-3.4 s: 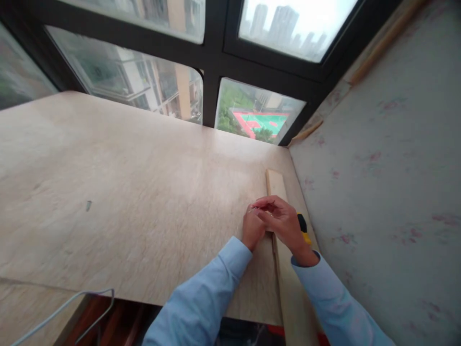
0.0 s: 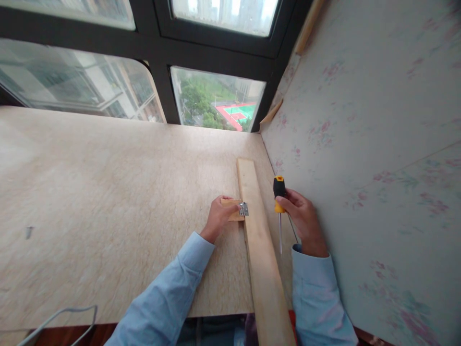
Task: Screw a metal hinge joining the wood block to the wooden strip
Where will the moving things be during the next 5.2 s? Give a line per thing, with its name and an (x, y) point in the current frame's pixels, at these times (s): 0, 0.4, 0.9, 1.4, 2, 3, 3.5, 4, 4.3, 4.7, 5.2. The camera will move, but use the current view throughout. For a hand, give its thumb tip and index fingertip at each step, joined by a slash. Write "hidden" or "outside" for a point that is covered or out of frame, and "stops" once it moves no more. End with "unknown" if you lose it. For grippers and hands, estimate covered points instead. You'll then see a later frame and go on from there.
yellow and black screwdriver: (279, 201) (290, 189) (287, 192) (285, 192) (276, 183) (264, 171) (265, 176) (270, 177) (268, 183) (272, 180) (269, 178)
right hand: (276, 198)/(276, 191) (287, 193)/(293, 184) (282, 197)/(294, 183) (280, 197)/(291, 184) (271, 188)/(277, 175) (264, 176)/(262, 164) (259, 185)/(267, 169) (258, 184)/(266, 164) (265, 192)/(260, 173) (257, 190)/(265, 175) (265, 187)/(267, 165)

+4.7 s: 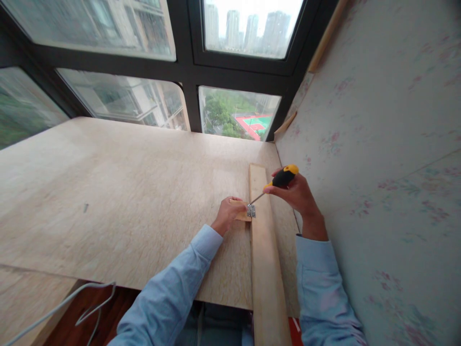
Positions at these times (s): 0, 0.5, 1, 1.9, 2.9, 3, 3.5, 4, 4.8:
right hand: (263, 190)/(272, 178) (269, 187)/(274, 168) (264, 186)/(273, 161) (267, 188)/(269, 169) (262, 188)/(271, 176) (261, 185)/(273, 173) stops

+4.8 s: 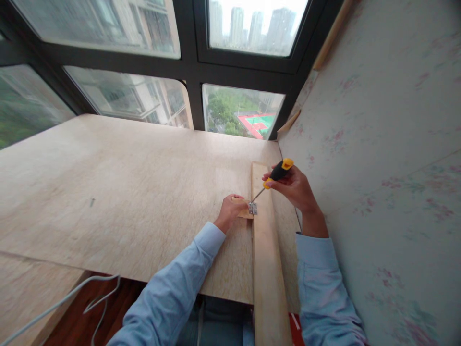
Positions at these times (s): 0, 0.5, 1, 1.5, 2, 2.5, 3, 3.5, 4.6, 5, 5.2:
right hand: (268, 184)/(275, 169) (268, 185)/(274, 165) (264, 185)/(270, 163) (263, 182)/(274, 162) (263, 183)/(275, 162) (263, 184)/(273, 160) (264, 183)/(273, 159) (262, 185)/(268, 163) (262, 185)/(270, 165) (267, 187)/(270, 165) (261, 187)/(271, 182)

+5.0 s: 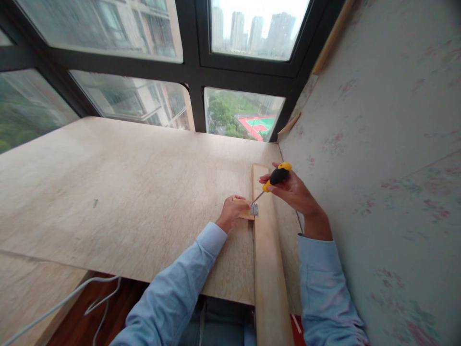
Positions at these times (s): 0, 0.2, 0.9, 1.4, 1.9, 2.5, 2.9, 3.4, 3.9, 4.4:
right hand: (268, 188)/(271, 167) (262, 188)/(272, 183) (260, 186)/(271, 176) (262, 186)/(271, 170) (267, 188)/(270, 167) (266, 188)/(269, 167) (265, 187)/(271, 163) (261, 183)/(273, 167) (265, 185)/(273, 164) (266, 188)/(269, 166)

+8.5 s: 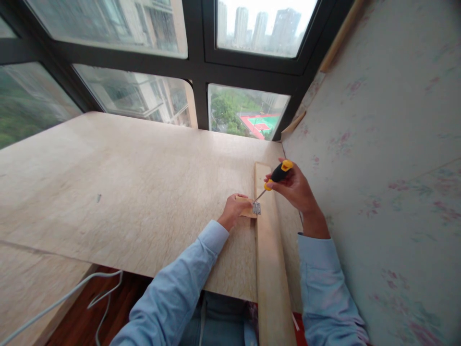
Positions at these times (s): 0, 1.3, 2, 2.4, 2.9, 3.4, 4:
right hand: (269, 185)/(278, 159) (264, 184)/(276, 165) (263, 185)/(269, 180) (264, 191)/(265, 182) (268, 185)/(267, 173) (262, 181)/(272, 173) (259, 183)/(269, 178)

